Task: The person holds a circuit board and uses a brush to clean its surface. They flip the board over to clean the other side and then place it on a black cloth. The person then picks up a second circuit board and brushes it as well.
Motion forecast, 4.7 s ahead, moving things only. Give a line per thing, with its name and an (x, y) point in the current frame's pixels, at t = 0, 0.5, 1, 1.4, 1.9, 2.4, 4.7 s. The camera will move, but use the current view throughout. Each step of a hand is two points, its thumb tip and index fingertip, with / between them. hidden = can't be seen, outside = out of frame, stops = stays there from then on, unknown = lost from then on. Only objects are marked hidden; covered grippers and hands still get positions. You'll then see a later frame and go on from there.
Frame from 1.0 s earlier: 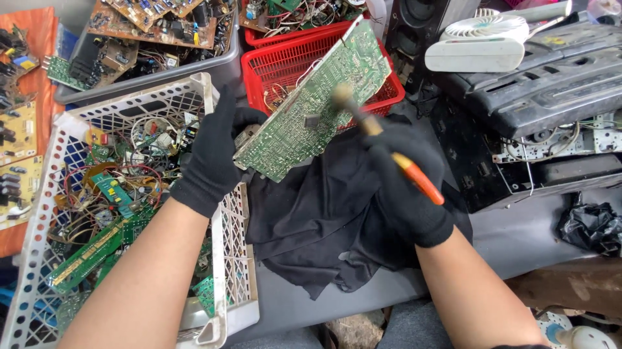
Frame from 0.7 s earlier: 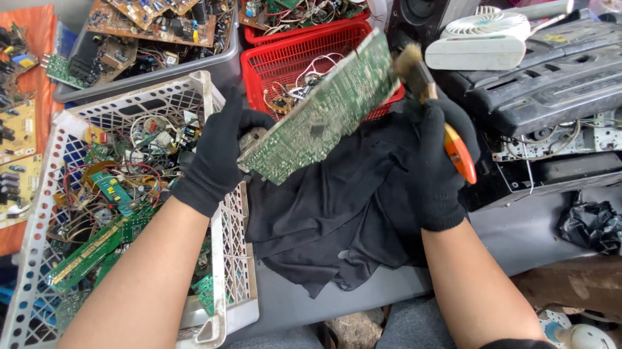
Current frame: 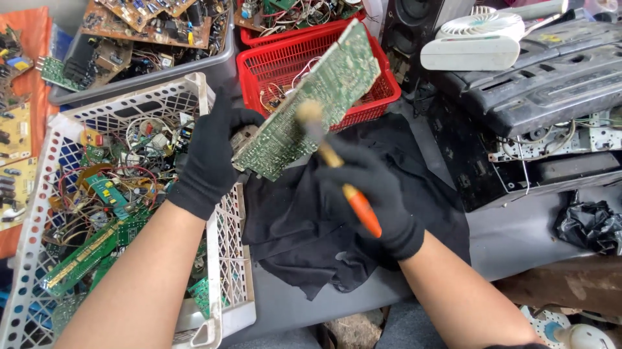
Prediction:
green and brown circuit board: (311, 105) (315, 112) (298, 122) (328, 201) (329, 217) (277, 262) (277, 262)
orange-handled brush: (340, 173) (326, 191) (342, 199) (418, 204) (327, 217) (300, 250) (300, 250)
left hand: (227, 87)/(267, 113) (233, 93)/(268, 122) (222, 98)/(256, 119) (307, 167)/(299, 162) (306, 209)/(306, 191) (317, 186)/(313, 203) (273, 126)/(259, 150)
right hand: (321, 184)/(322, 167) (314, 205)/(314, 189) (338, 183)/(330, 176) (406, 148)/(406, 149) (315, 206)/(320, 182) (310, 182)/(323, 147) (322, 141)/(275, 119)

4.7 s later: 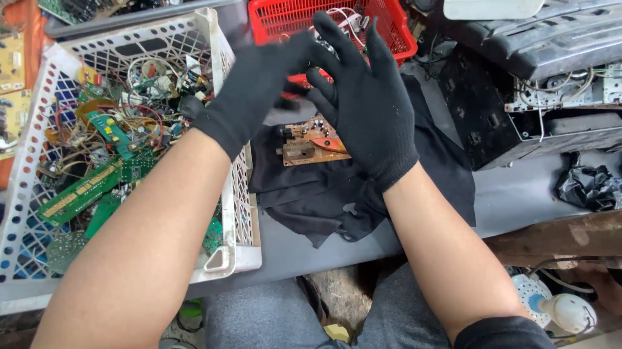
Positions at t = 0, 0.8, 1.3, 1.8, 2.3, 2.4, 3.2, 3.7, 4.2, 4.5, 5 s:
left hand: (312, 28)/(291, 59) (325, 32)/(337, 68) (293, 22)/(306, 59) (283, 28)/(293, 67) (257, 26)/(273, 50) (256, 29)/(275, 47) (249, 34)/(267, 46) (252, 34)/(268, 52) (313, 33)/(333, 64) (321, 29)/(354, 73) (339, 108)/(329, 87)
right hand: (369, 34)/(316, 17) (365, 37)/(320, 10) (343, 64)/(298, 27) (294, 77)/(270, 30) (322, 90)/(282, 53) (331, 91)/(292, 59) (383, 104)/(348, 88) (419, 113)/(386, 94) (379, 130)/(396, 90) (363, 128)/(364, 106) (360, 133)/(357, 108)

